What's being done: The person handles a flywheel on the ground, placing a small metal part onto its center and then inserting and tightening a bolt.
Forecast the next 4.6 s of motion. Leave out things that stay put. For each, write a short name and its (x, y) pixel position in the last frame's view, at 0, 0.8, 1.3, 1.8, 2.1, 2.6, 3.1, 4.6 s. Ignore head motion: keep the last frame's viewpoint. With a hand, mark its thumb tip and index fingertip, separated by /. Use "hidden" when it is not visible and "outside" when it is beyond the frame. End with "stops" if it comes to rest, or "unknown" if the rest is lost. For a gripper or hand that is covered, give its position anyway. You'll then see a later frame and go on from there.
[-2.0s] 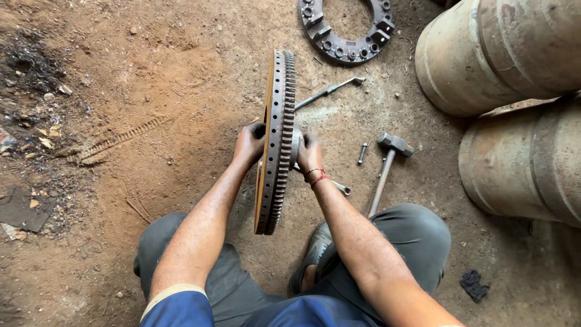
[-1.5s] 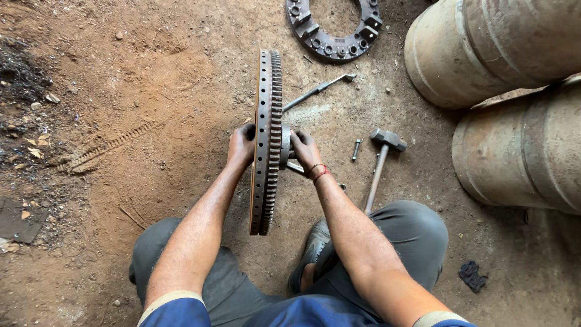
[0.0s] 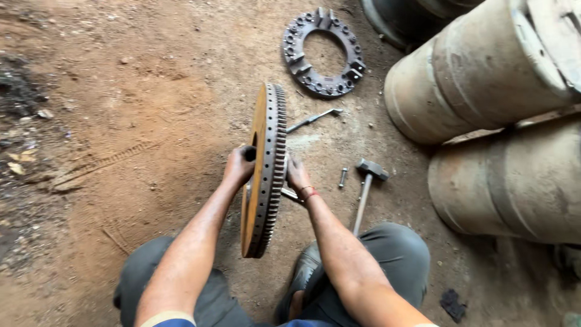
left hand: (260, 158)/(257, 151) (257, 157)/(256, 149) (259, 156)/(255, 147) (260, 155)/(257, 146) (261, 156)/(255, 147) (257, 160)/(254, 149) (253, 159)/(255, 149) (248, 148)/(257, 154)
right hand: (288, 154)/(281, 165) (287, 149)/(281, 160) (287, 150)/(283, 162) (287, 149)/(282, 157) (287, 149)/(283, 160) (285, 149)/(281, 162) (288, 151)/(282, 154) (283, 151)/(276, 160)

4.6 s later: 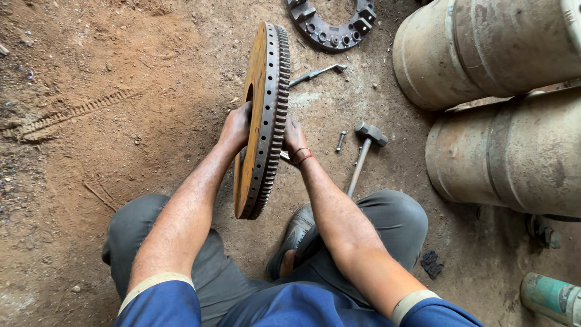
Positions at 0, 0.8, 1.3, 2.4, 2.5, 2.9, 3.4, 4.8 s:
left hand: (248, 107)/(257, 114) (253, 116)/(256, 110) (255, 117)/(256, 108) (252, 112)/(258, 112) (252, 114)/(258, 115) (250, 105)/(259, 110) stops

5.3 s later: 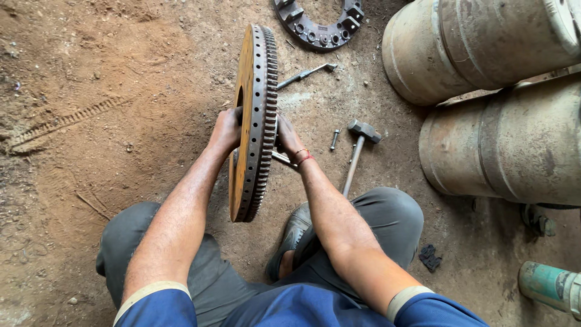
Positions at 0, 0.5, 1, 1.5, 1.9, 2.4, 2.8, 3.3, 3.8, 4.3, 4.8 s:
toothed metal flywheel: (255, 123) (256, 124) (255, 123) (254, 123) (255, 121) (256, 123) (256, 123) (255, 124) (252, 124) (242, 123) (229, 115)
left hand: (250, 119)/(250, 113) (251, 121)/(245, 110) (252, 124)/(247, 112) (249, 120)/(243, 107) (251, 122)/(241, 107) (249, 122)/(242, 109) (251, 123)/(243, 109) (250, 124)/(243, 111) (251, 123)/(245, 113) (244, 115)/(240, 110) (211, 115)/(212, 109)
right hand: (281, 113)/(272, 123) (281, 117)/(270, 123) (278, 115)/(269, 125) (278, 113)/(273, 131) (279, 113)/(271, 128) (279, 115)/(270, 126) (278, 114)/(269, 127) (281, 115)/(273, 119) (276, 119)/(269, 118) (277, 104)/(276, 118) (329, 150)/(334, 144)

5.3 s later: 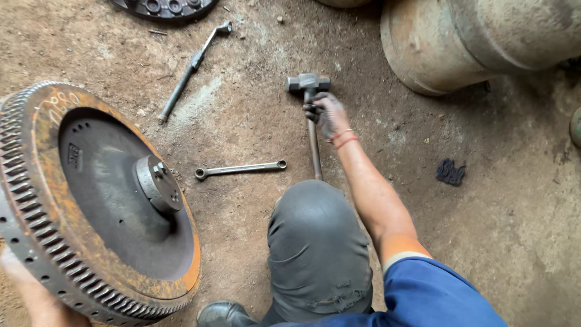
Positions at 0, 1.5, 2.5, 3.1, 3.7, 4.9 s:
toothed metal flywheel: (104, 200) (97, 228) (106, 235) (73, 264) (162, 168) (147, 169)
steel hex bolt: (312, 109) outside (177, 217) (141, 259) hidden (90, 269)
small steel nut: hidden (124, 273) (79, 304) (76, 315) hidden hidden
left hand: (49, 237)/(60, 235) (127, 266)/(123, 256) (58, 320)/(93, 283) outside/(85, 287) (155, 184)/(155, 179) (157, 194)/(150, 181)
right hand: (316, 100)/(316, 97) (160, 291)/(157, 261) (180, 198)/(185, 187) (195, 145)/(194, 145) (176, 147)/(159, 159) (185, 177)/(190, 176)

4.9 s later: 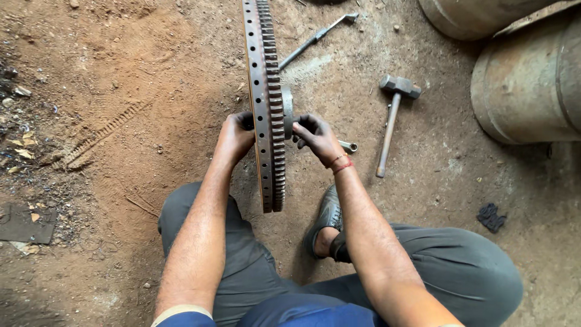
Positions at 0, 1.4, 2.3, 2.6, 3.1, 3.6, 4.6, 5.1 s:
right hand: (297, 124)/(294, 127) (297, 119)/(294, 125) (294, 114)/(295, 126) (297, 112)/(297, 130) (297, 109)/(295, 131) (293, 114)/(294, 129) stops

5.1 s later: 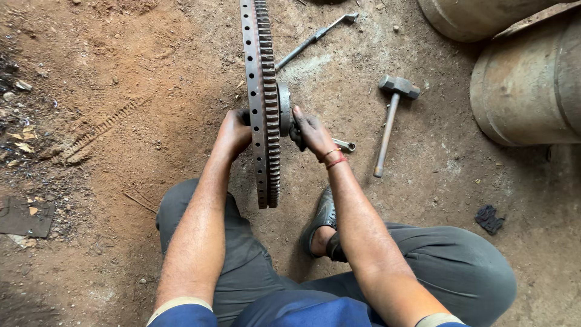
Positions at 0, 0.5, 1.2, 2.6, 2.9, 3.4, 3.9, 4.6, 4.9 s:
toothed metal flywheel: (264, 102) (264, 100) (266, 100) (259, 102) (259, 103) (261, 104) (261, 103) (249, 99) (249, 102)
left hand: (265, 126)/(258, 116) (267, 125)/(259, 114) (265, 123)/(258, 110) (264, 127)/(258, 118) (264, 129)/(259, 120) (264, 130)/(258, 120) (266, 132)/(259, 119) (247, 105)/(254, 112) (245, 108)/(256, 114)
right hand: (295, 112)/(290, 121) (293, 112)/(291, 128) (296, 107)/(298, 134) (293, 117)/(293, 123) (291, 116)/(291, 131) (294, 121)/(287, 125) (291, 114)/(290, 129) (289, 117)/(285, 121) (289, 122)/(288, 119)

